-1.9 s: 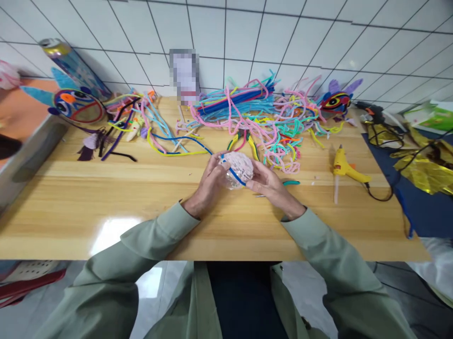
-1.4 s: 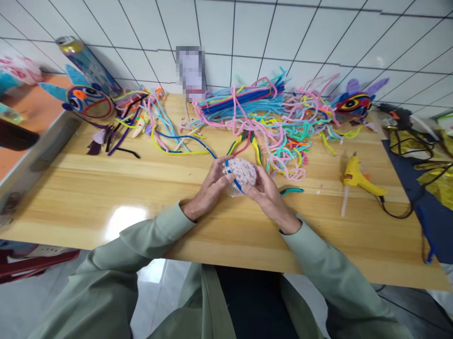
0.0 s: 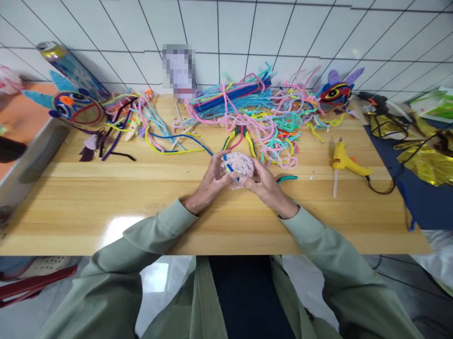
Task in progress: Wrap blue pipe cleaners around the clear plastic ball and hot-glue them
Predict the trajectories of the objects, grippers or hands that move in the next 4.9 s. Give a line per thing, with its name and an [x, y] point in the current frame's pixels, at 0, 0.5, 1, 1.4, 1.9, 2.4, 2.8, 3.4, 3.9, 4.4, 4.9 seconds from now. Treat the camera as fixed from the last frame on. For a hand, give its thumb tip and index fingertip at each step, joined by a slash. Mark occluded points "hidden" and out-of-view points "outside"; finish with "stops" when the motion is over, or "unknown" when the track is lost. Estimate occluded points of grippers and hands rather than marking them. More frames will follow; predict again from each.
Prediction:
short blue pipe cleaner: [232, 172] [231, 168] [230, 168] [230, 169] [237, 174] [238, 173] [238, 173] [241, 175] stops
left hand: [239, 174]/[231, 153] [231, 162]/[227, 152] [232, 163]/[227, 151] [233, 165]/[225, 151] [243, 185]/[237, 158] [244, 186]/[241, 159] [244, 186]/[242, 159] [246, 189]/[242, 156] [247, 193]/[241, 152] [245, 188]/[239, 155] [244, 188]/[238, 156]
right hand: [235, 178]/[236, 158] [239, 178]/[236, 153] [237, 179]/[236, 154] [243, 169]/[243, 152] [245, 176]/[242, 175] [243, 178]/[242, 178] [244, 178]/[237, 176] [243, 175]/[242, 178] [244, 173]/[245, 174] [244, 168]/[249, 169] [240, 168]/[243, 169]

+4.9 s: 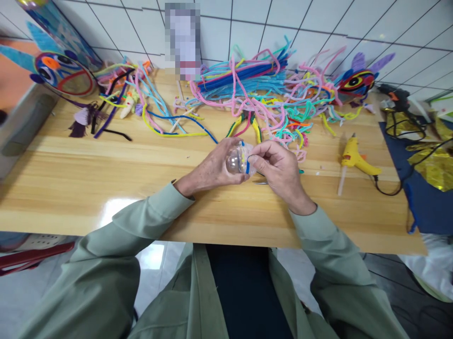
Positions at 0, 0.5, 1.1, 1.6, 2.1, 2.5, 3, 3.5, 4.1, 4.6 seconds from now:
clear plastic ball with pink covering: [239, 159] [240, 158] [242, 161] [242, 161] [244, 162] [243, 162] [244, 163] [246, 164] [247, 164] [249, 168]
left hand: [247, 178]/[244, 144] [250, 179]/[243, 141] [249, 186]/[245, 140] [248, 181]/[245, 144] [251, 188]/[246, 145] [252, 185]/[246, 144] [254, 185]/[248, 146] [251, 170]/[250, 148] [251, 165]/[247, 150] [252, 168]/[249, 154]
right hand: [246, 157]/[249, 158] [251, 152]/[255, 154] [251, 145]/[254, 149] [247, 149]/[251, 151] [249, 150]/[251, 151] [251, 152]/[253, 154] [249, 148]/[253, 150] [254, 143]/[256, 148] [258, 144]/[260, 147] [255, 137]/[258, 142]

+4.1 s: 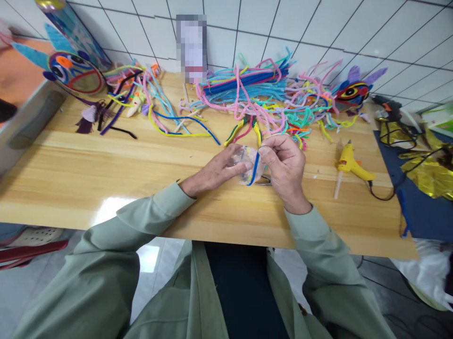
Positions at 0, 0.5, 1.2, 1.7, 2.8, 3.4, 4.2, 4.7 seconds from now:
clear plastic ball with pink covering: [248, 165] [250, 169] [248, 166] [243, 165] [243, 164] [242, 167] [238, 176] [233, 169]
short blue pipe cleaner: [255, 169] [255, 171] [253, 172] [249, 170] [243, 165] [244, 168] [242, 180] [235, 172]
left hand: [252, 165]/[248, 151] [253, 168]/[250, 156] [251, 175]/[251, 150] [253, 177]/[249, 151] [248, 177]/[250, 152] [247, 178]/[251, 156] [242, 191]/[244, 165] [237, 182]/[240, 158]
right hand: [260, 145]/[261, 149] [257, 139]/[260, 144] [253, 150]/[254, 152] [251, 158]/[250, 159] [244, 168]/[247, 149] [248, 172]/[251, 151] [306, 142]/[304, 141] [333, 147]/[331, 145]

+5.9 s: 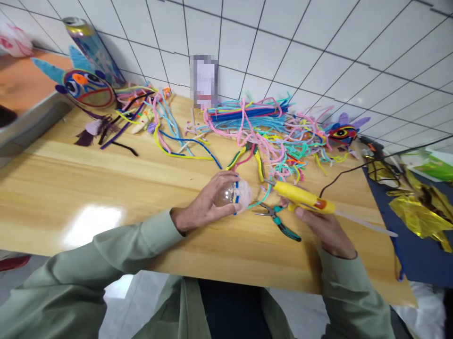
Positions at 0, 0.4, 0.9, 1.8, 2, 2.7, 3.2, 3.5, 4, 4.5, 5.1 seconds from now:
yellow hot glue gun: [304, 198] [278, 207] [276, 206] [276, 204] [276, 203] [276, 202] stops
right hand: [290, 210]/[284, 205] [273, 216]/[265, 215] [269, 215]/[262, 219] [269, 214]/[262, 219] [269, 214]/[262, 220] [272, 211]/[265, 217] [273, 211]/[265, 217] [272, 210]/[270, 221] [272, 210]/[263, 216] stops

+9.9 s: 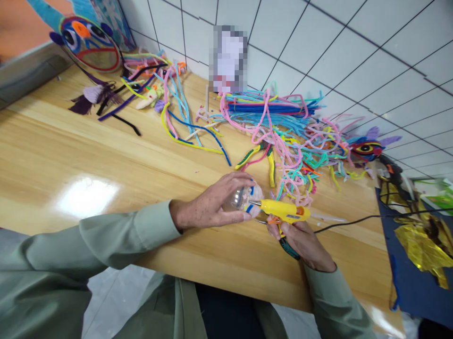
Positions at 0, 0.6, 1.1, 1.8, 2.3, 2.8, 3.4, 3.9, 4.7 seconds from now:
yellow hot glue gun: [284, 211] [285, 209] [284, 210] [348, 213] [351, 225] stops
left hand: [247, 220]/[258, 186] [247, 221]/[259, 187] [247, 219]/[259, 188] [245, 211]/[254, 190] [248, 218]/[258, 192] [248, 221]/[259, 195] [247, 222]/[261, 197] [248, 222]/[264, 198] [249, 211]/[255, 192]
right hand: [280, 222]/[271, 228] [282, 220]/[273, 226] [281, 221]/[270, 225] [348, 225]/[349, 208] [267, 217]/[268, 214] [249, 210]/[256, 193] [249, 211]/[256, 190] [250, 211]/[256, 189] [240, 220]/[250, 185]

